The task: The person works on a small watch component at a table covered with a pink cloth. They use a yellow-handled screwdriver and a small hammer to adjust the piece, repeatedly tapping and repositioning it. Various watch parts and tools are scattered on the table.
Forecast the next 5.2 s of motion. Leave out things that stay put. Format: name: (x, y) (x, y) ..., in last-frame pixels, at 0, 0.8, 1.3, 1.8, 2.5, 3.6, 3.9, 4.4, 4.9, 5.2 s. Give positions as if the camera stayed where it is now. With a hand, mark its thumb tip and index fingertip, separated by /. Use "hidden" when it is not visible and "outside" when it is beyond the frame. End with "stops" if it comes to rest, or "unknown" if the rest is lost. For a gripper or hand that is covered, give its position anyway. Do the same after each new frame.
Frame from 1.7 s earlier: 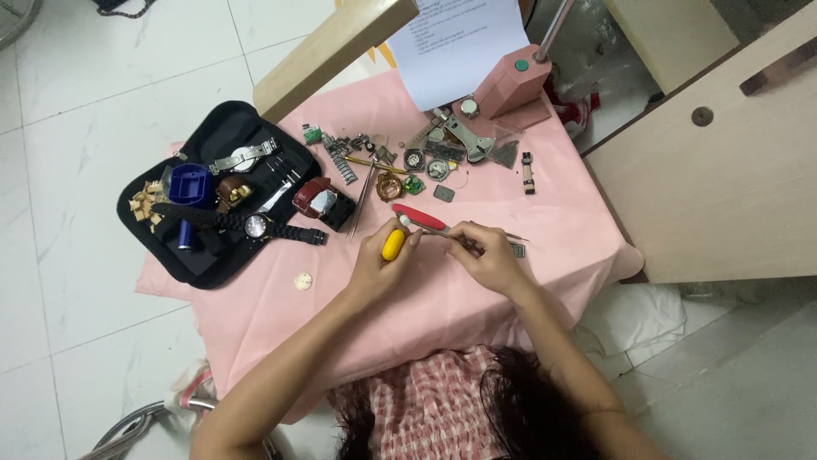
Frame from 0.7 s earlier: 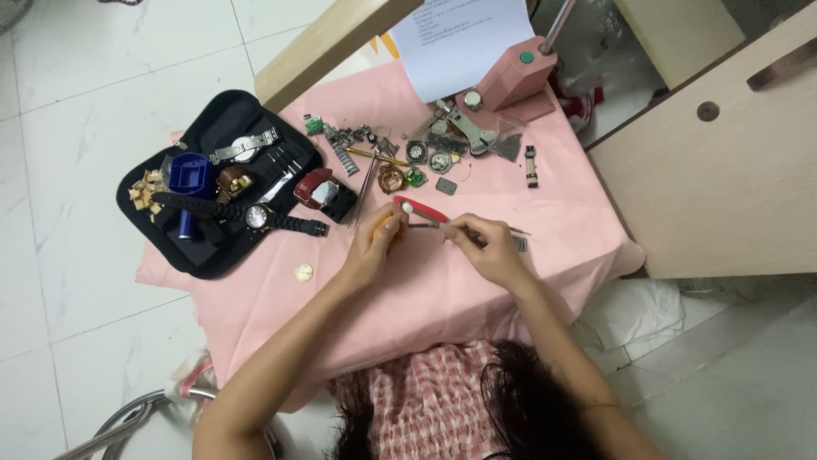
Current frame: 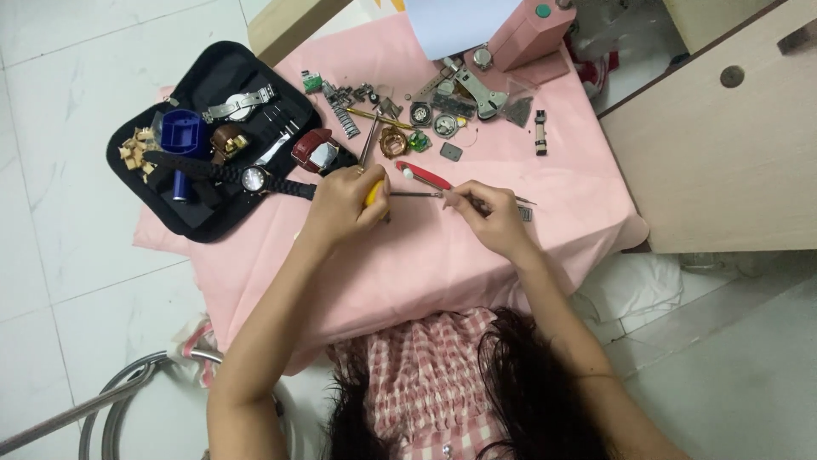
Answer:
yellow-handled watch tool: (375, 194) (359, 209) (359, 212) (360, 210) (358, 204) (363, 223) stops
small metal hammer with white tip: (446, 190) (435, 215) (465, 238) stops
thin steel precision screwdriver: (414, 194) (414, 194) (414, 194) (416, 197) (384, 215) (411, 232) (411, 232) (411, 237) (414, 233) (406, 240)
left hand: (387, 189)/(380, 185) (356, 193)/(329, 212) (356, 198)/(327, 216) (359, 194)/(330, 214) (364, 200)/(338, 201) (351, 205)/(334, 231) stops
right hand: (449, 194)/(444, 203) (443, 215)/(445, 218) (430, 196)/(434, 181) (424, 190)/(424, 184) (385, 216)/(380, 216) (412, 235)/(407, 229) (411, 234)/(406, 228) (405, 240)/(402, 232) (412, 229)/(409, 226) (402, 241)/(399, 239)

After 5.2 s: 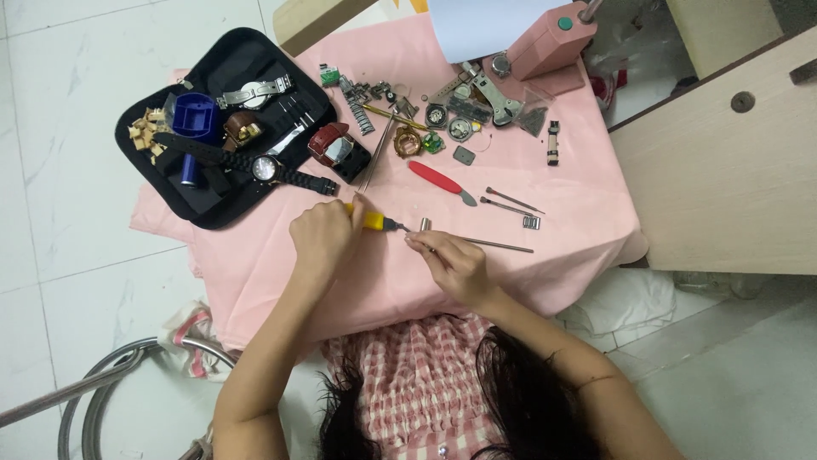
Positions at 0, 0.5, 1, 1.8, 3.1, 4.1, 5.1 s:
left hand: (360, 200)/(341, 224) (359, 200)/(340, 224) (356, 204)/(340, 222) (383, 237)/(385, 201) (380, 248)/(388, 204) (427, 278)/(389, 205) (417, 245)/(387, 205)
right hand: (412, 240)/(409, 238) (415, 239)/(412, 237) (411, 255)/(407, 250) (407, 249)/(403, 243) (413, 244)/(410, 233) (409, 262)/(413, 256) (486, 250)/(489, 226)

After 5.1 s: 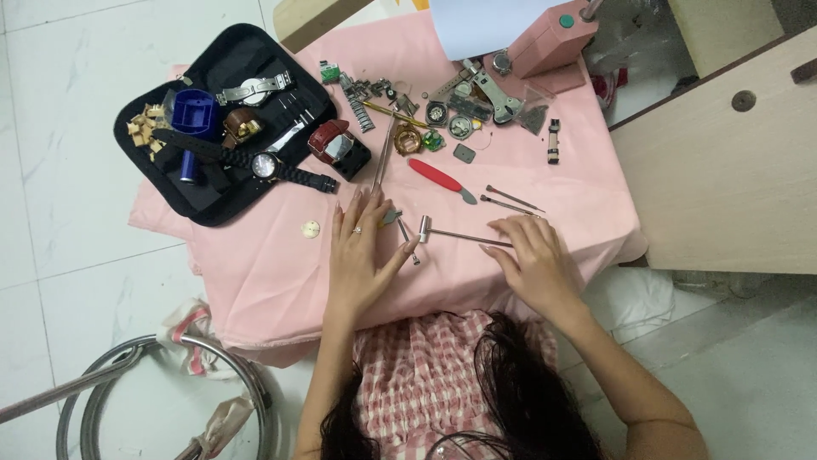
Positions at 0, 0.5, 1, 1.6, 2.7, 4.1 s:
small metal hammer with white tip: (474, 239) (486, 238) (471, 258) (497, 242) (492, 221) (492, 221)
thin steel precision screwdriver: (407, 240) (408, 240) (408, 238) (425, 230) (434, 234) (434, 201)
left hand: (419, 243)/(389, 203) (417, 242)/(389, 203) (417, 242)/(390, 203) (411, 236)/(390, 203) (384, 241)/(386, 200) (384, 229)/(361, 209)
right hand: (488, 247)/(492, 224) (491, 244)/(497, 241) (477, 253)/(489, 254) (498, 235)/(503, 238) (456, 215)/(454, 217) (425, 195)/(425, 198)

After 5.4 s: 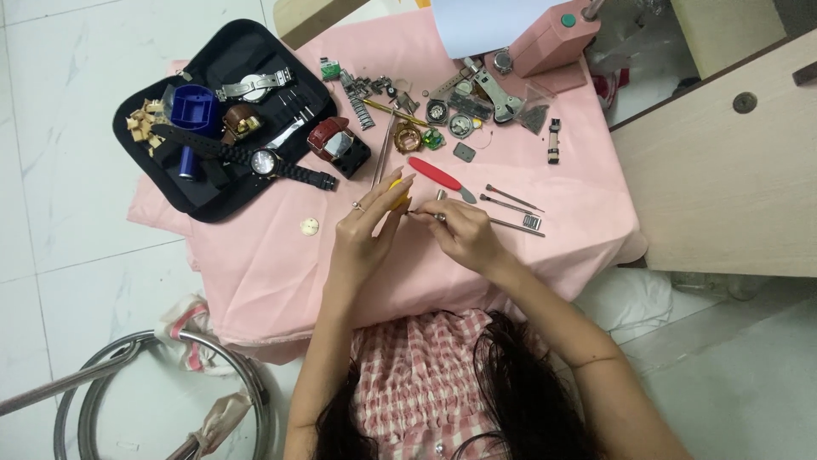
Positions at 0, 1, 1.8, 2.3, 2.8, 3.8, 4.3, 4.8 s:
small metal hammer with white tip: (492, 220) (492, 220) (492, 220) (492, 220) (492, 220) (485, 228) (489, 213) (468, 213)
left hand: (405, 204)/(413, 181) (392, 200)/(403, 177) (404, 207)/(409, 181) (412, 203)/(410, 181) (412, 205)/(418, 194) (415, 210)/(422, 202) stops
right hand: (418, 213)/(417, 211) (412, 205)/(412, 205) (413, 214)/(403, 205) (440, 206)/(442, 192) (412, 213)/(413, 211) (489, 233)/(498, 227) (496, 213)/(492, 216) (482, 210)/(477, 212)

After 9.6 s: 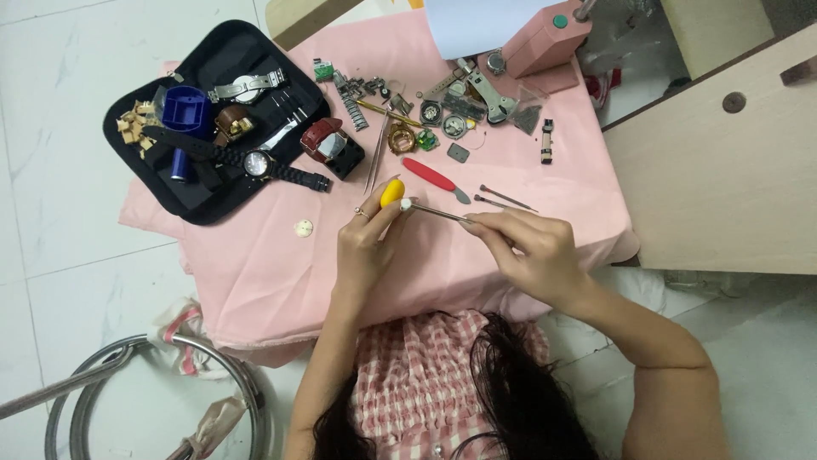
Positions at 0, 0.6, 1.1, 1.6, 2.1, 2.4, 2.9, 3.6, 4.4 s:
small metal hammer with white tip: (461, 220) (484, 207) (480, 223) (500, 236) stops
thin steel precision screwdriver: hidden (404, 211) (407, 216) (407, 217) (420, 216) (434, 205) (433, 195) (431, 200) (428, 199)
left hand: (405, 209)/(407, 203) (408, 209)/(411, 204) (411, 213)/(416, 206) (405, 216)/(413, 209) (410, 218)/(418, 211) stops
right hand: (473, 223)/(468, 224) (490, 211)/(488, 208) (470, 220)/(477, 209) (409, 215)/(413, 208) (417, 214)/(419, 206) (440, 197)/(444, 194) (430, 192)/(432, 185) (424, 198)/(422, 199) (421, 197)/(419, 198)

